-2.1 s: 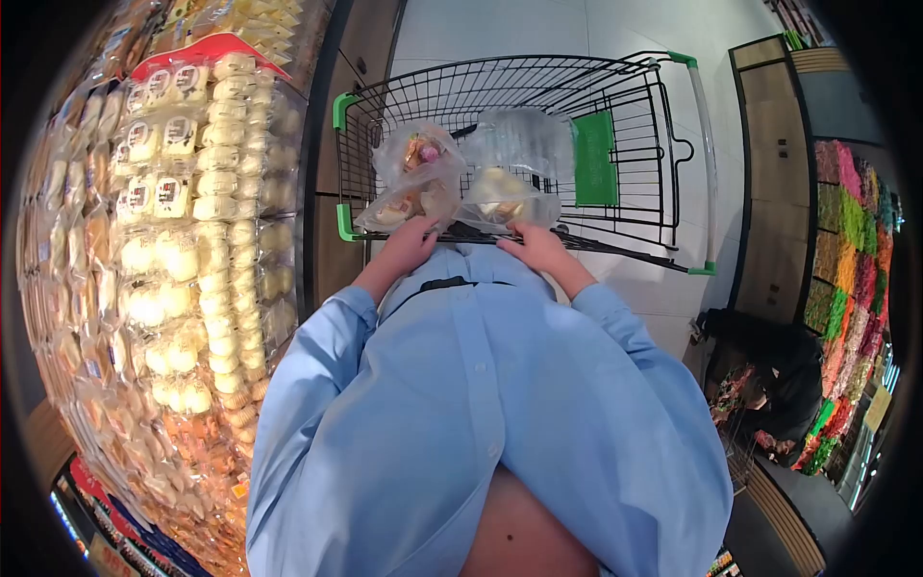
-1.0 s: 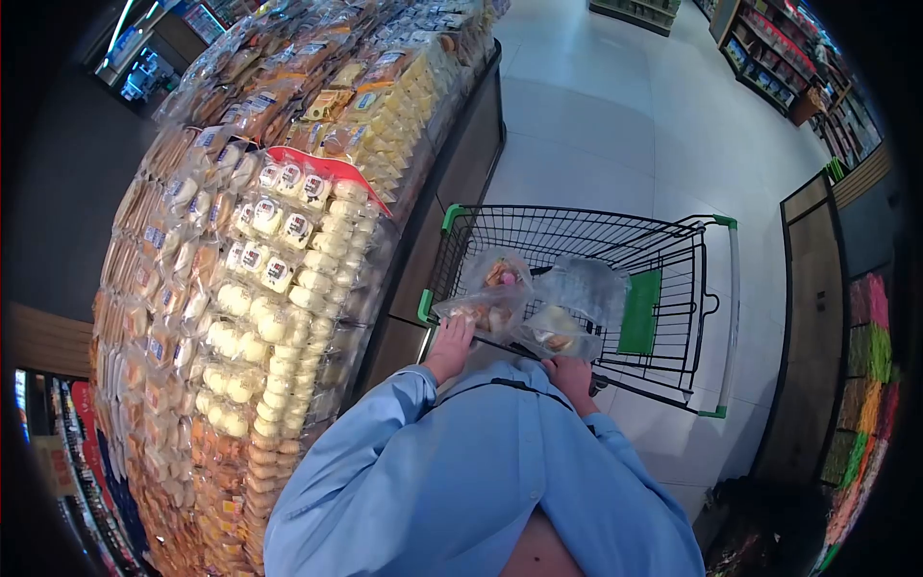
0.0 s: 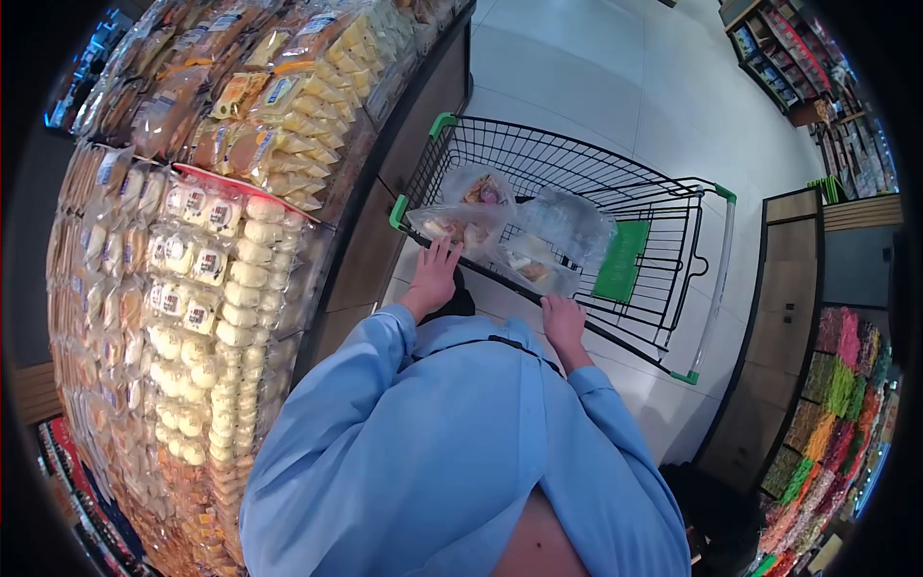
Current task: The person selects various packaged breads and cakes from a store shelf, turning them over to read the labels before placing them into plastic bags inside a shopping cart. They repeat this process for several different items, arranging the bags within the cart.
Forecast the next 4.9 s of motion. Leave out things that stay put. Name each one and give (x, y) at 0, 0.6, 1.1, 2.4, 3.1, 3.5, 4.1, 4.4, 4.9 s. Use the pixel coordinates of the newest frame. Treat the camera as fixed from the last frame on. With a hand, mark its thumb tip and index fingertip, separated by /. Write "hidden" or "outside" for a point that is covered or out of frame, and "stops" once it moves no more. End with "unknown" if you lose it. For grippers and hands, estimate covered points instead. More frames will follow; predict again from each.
black wire shopping cart with green trim: (560, 234) (557, 185) (575, 169) stops
clear plastic bag: (565, 228) (565, 228) (561, 217) (564, 211) (625, 183) (622, 209) (567, 197) (499, 183) (493, 189)
clear bag of golden-brown pastries: (457, 228) (457, 228) (456, 226) (475, 200) (562, 166) (582, 183) (582, 174) stops
clear bag with pink and brown snacks: (480, 190) (480, 190) (480, 190) (480, 190) (480, 190) (480, 190) (489, 161) (491, 154) (494, 141)
left hand: (447, 278)/(459, 244) (467, 214)/(463, 201) (454, 162)/(449, 151) (483, 153)/(481, 152) (579, 119)/(575, 120) (591, 152)/(586, 155) (504, 151)/(502, 144) (477, 150)/(471, 134) (451, 157)/(447, 146)
right hand: (544, 302)/(548, 303) (549, 255)/(553, 260) (600, 202)/(605, 203) (634, 176)/(624, 180) (710, 166)/(693, 160) (696, 181)/(680, 178) (602, 128)/(588, 137) (538, 119)/(517, 130) (475, 108)/(466, 117)

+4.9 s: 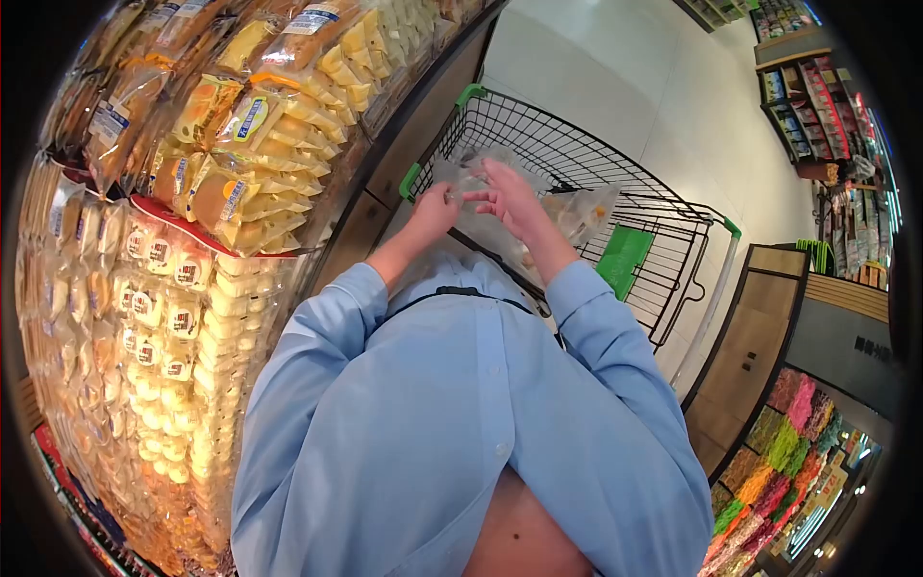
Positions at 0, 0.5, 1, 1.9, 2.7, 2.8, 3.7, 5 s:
clear plastic bag: (483, 202) (481, 198) (497, 187) (496, 175) (505, 179) (504, 179) (490, 165) hidden
long brown bread in clear wrapper: (306, 32) (306, 32) (306, 32) (306, 32) (306, 32) (306, 32) (311, 26) (406, 97)
left hand: (451, 203)/(448, 185) (438, 193)/(440, 186) (467, 160)/(465, 149) (495, 187)/(493, 183) (364, 120)/(350, 110) (322, 107)/(305, 102) (307, 54)/(313, 54) (413, 115)/(392, 101)
right hand: (491, 166)/(477, 166) (507, 207)/(521, 189) (521, 206)/(521, 211) (527, 187)/(535, 181) (526, 139)/(526, 135) (519, 134)/(516, 132) (479, 102)/(468, 103) (442, 140)/(424, 83)

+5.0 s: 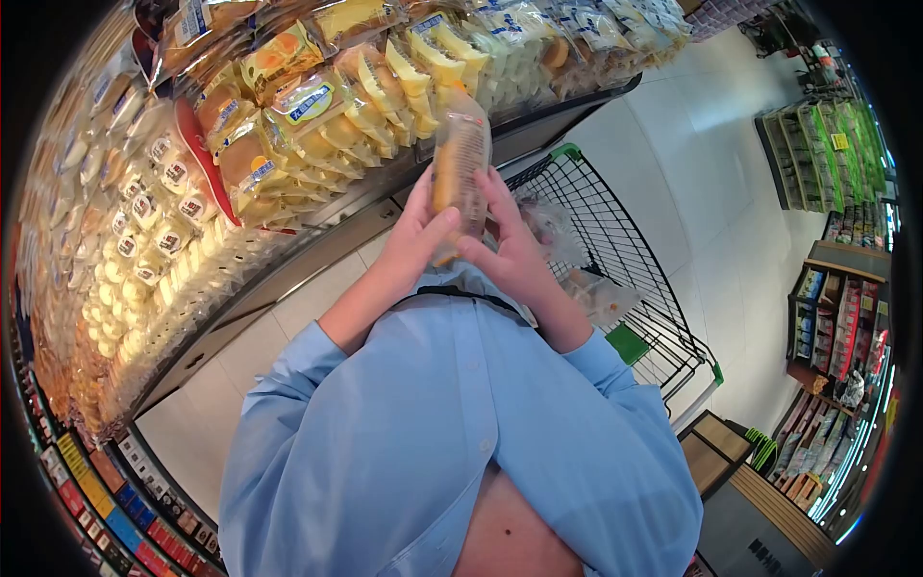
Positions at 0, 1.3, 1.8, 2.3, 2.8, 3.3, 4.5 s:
clear plastic bag: hidden (516, 245) (525, 244) (519, 262) (520, 249) (523, 258) (485, 262)
long brown bread in clear wrapper: (460, 170) (516, 253) (513, 259) stops
yellow cake packet with blue label: (307, 104) (307, 104) (307, 104) (307, 104) (307, 104) (307, 104) (326, 109)
left hand: (451, 205)/(446, 166) (481, 261)/(508, 237) (522, 281)/(526, 260) (499, 248)/(499, 225) (495, 235)/(517, 201) (437, 219)/(440, 192) (306, 139)/(303, 138)
right hand: (464, 241)/(482, 172) (542, 260)/(542, 262) (539, 269)/(535, 274) (546, 280)/(542, 284) (535, 271)/(536, 273) (555, 236)/(558, 230) (355, 98)/(350, 92)

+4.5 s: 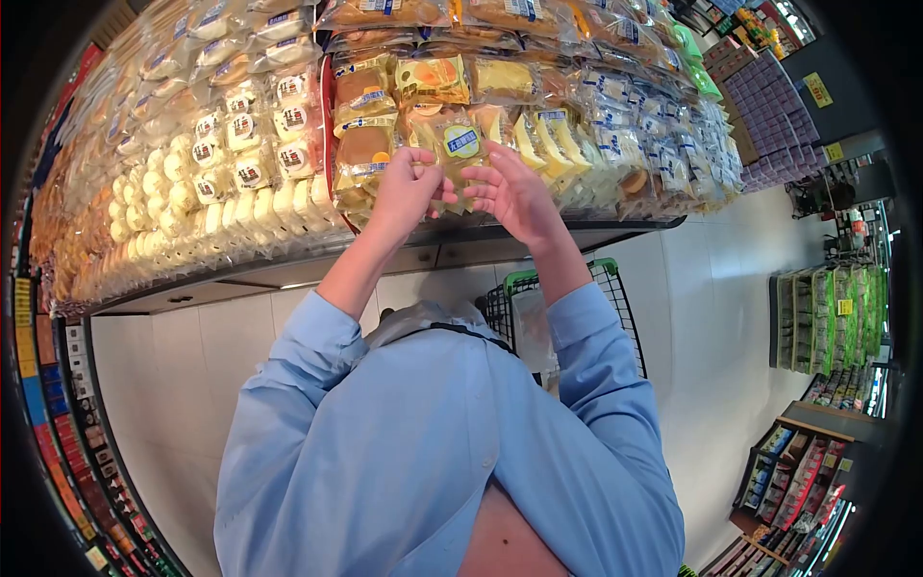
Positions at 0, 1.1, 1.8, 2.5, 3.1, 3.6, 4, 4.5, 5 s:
clear plastic bag: (535, 329) hidden hidden (534, 330) (538, 337) (533, 343) (540, 356) (538, 344) (538, 344)
yellow cake packet with blue label: (456, 147) (488, 261) (493, 281) (539, 329) (530, 346) (526, 339) hidden hidden hidden
left hand: (441, 164)/(435, 161) (493, 289)/(487, 238) (490, 282)/(511, 281) (537, 337)/(551, 318) (520, 351)/(522, 349) (463, 301)/(466, 290) (408, 268)/(414, 260) (355, 191)/(382, 192) (364, 193)/(387, 193)
right hand: (497, 155)/(485, 145) (528, 283)/(513, 259) (540, 298)/(524, 286) (546, 357)/(553, 355) (551, 363)/(545, 363) (551, 355)/(561, 350) (543, 343)/(553, 337) (504, 256)/(499, 247) (415, 205)/(407, 192)

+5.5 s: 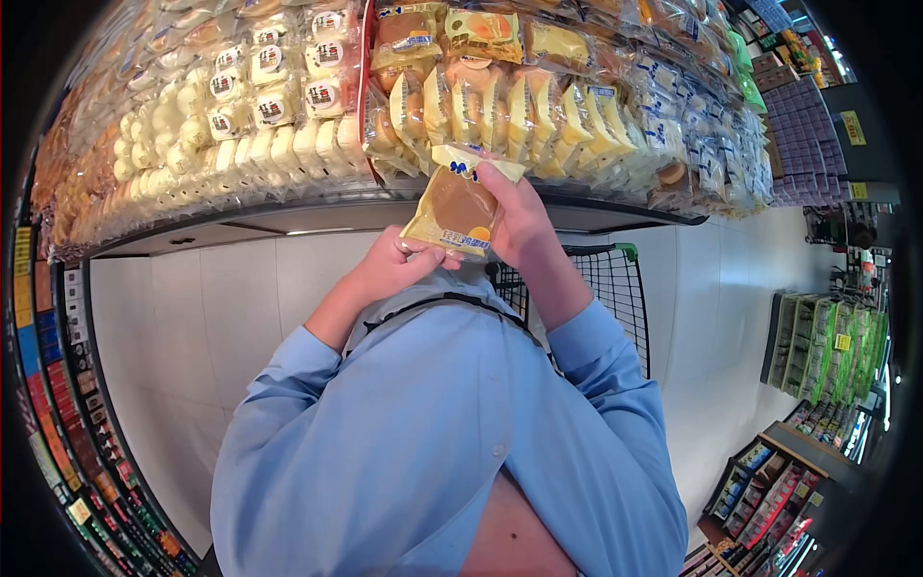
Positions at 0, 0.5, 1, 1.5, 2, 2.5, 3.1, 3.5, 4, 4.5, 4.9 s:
brown cake in yellow wrapper: (461, 206) (496, 219) (511, 239) (520, 230) (522, 249) (507, 205) (564, 270) (602, 321) (571, 345) (557, 333) (559, 339)
left hand: (438, 250)/(454, 249) (466, 239)/(476, 238) (478, 257)/(485, 263) (480, 246)/(487, 266) (482, 260)/(477, 280) (479, 238)/(466, 234) (541, 285)/(548, 235) (555, 311)/(566, 284) (548, 326)/(552, 308) (542, 311)/(546, 296) (539, 309)/(544, 293)
right hand: (484, 165)/(470, 155) (535, 180)/(514, 170) (548, 197)/(543, 197) (566, 188)/(559, 189) (563, 203)/(561, 200) (559, 206)/(563, 192) (587, 263)/(548, 240) (609, 316)/(592, 294) (568, 333)/(559, 327) (562, 333)/(553, 327) (565, 342)/(558, 334)

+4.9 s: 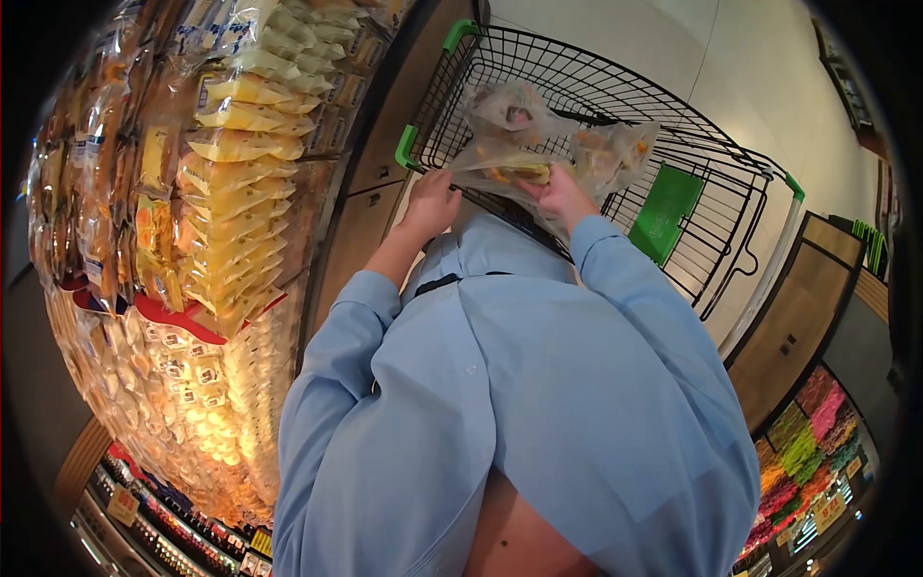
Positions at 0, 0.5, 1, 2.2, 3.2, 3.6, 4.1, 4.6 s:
black wire shopping cart with green trim: (591, 162) (591, 162) (595, 166) (616, 106) (551, 100) stops
clear plastic bag: (505, 166) (496, 170) (487, 161) (522, 135) (522, 135) hidden hidden hidden
brown cake in yellow wrapper: (522, 173) (492, 172) hidden hidden hidden hidden hidden hidden
white bread in clear and blue wrapper: (244, 22) (244, 22) (244, 22) (244, 22) (212, 55) (343, 168) (353, 182) (364, 177)
left hand: (459, 192)/(450, 172) (452, 197)/(442, 173) (441, 196)/(439, 172) (403, 81)/(394, 63) (175, 95)/(182, 95) (275, 210)/(287, 182) (307, 216)/(330, 183) (303, 191)/(341, 169)
right hand: (541, 159)/(529, 159) (555, 165)/(567, 157) (503, 188)/(505, 189) (522, 178)/(520, 172) (451, 92)/(439, 93) (365, 120)/(365, 148) (373, 128)/(367, 147) (362, 121)/(356, 150)

